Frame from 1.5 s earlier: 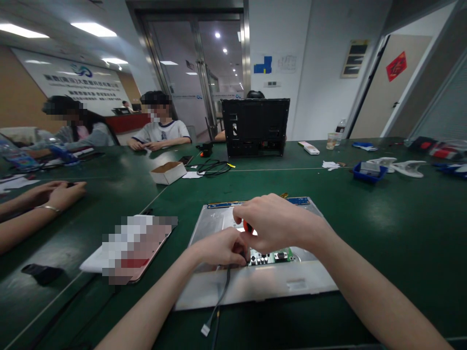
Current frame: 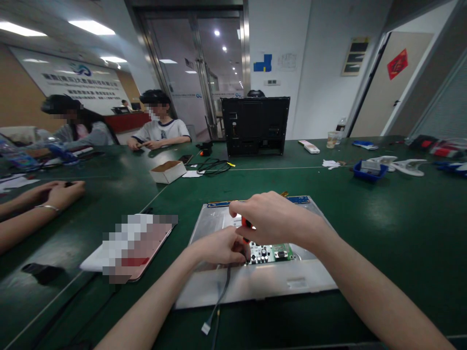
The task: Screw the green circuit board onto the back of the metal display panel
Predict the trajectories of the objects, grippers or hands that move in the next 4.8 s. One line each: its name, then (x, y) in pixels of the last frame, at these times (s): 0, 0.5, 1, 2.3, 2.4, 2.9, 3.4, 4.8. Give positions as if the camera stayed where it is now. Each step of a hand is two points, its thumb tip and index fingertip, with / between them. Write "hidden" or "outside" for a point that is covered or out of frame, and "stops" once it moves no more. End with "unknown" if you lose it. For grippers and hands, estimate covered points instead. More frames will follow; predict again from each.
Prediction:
left hand: (243, 262)/(246, 262) (243, 261)/(239, 259) (242, 261)/(239, 259) (242, 259)/(237, 258) (242, 259)/(236, 257) (242, 260)/(243, 261) (241, 261)/(247, 264) (242, 260)/(239, 259)
right hand: (239, 228)/(236, 220) (247, 238)/(234, 230) (245, 242)/(236, 232) (245, 240)/(236, 230) (244, 239)/(234, 231) (239, 237)/(238, 228) (233, 231)/(246, 230) (243, 238)/(238, 228)

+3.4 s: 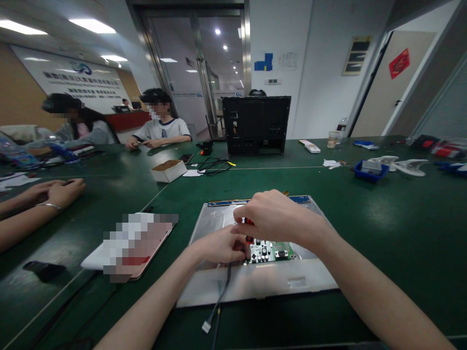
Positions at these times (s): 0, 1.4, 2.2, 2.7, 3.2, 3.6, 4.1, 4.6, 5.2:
right hand: (233, 230)/(247, 229) (244, 237)/(239, 227) (246, 237)/(235, 226) (243, 231)/(243, 224) (245, 234)/(233, 224) (243, 238)/(240, 228) (241, 236)/(237, 228) (238, 237)/(236, 226) (243, 239)/(242, 233)

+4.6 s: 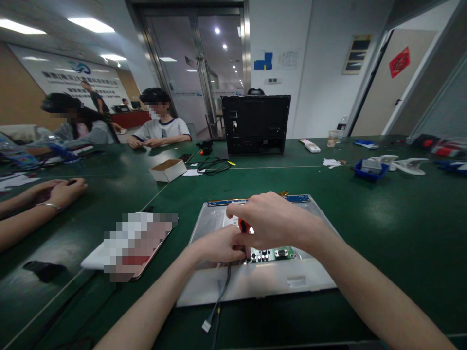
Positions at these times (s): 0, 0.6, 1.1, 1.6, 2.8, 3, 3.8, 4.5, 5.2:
right hand: (237, 237)/(236, 225) (243, 238)/(242, 232) (234, 232)/(250, 230) (244, 240)/(239, 232) (234, 230)/(242, 225) (229, 229)/(244, 226) (244, 242)/(232, 229) (240, 231)/(232, 221) (234, 229)/(241, 226)

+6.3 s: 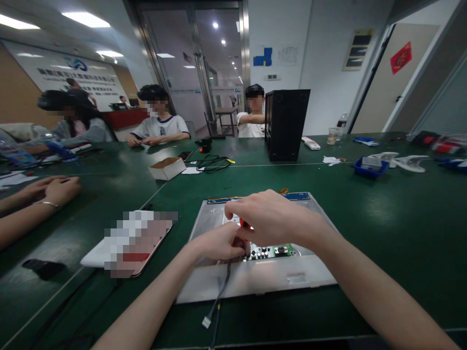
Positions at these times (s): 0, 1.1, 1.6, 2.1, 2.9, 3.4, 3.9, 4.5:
right hand: (239, 231)/(230, 222) (240, 238)/(224, 229) (232, 230)/(240, 227) (239, 236)/(235, 224) (242, 235)/(234, 227) (236, 229)/(242, 229) (236, 233)/(238, 227) (242, 237)/(234, 228)

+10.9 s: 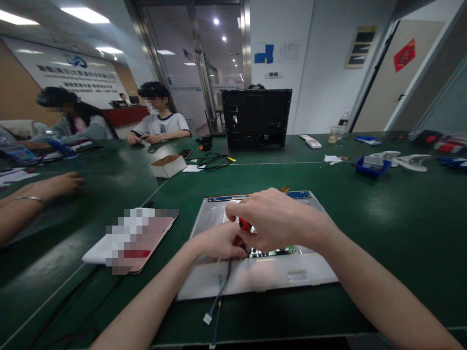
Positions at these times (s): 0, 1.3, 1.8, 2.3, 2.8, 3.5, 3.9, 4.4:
right hand: (243, 233)/(239, 227) (240, 230)/(243, 228) (237, 229)/(242, 227) (238, 229)/(247, 230) (237, 227)/(246, 229) (241, 231)/(237, 225) (234, 230)/(239, 222) (235, 228)/(239, 221)

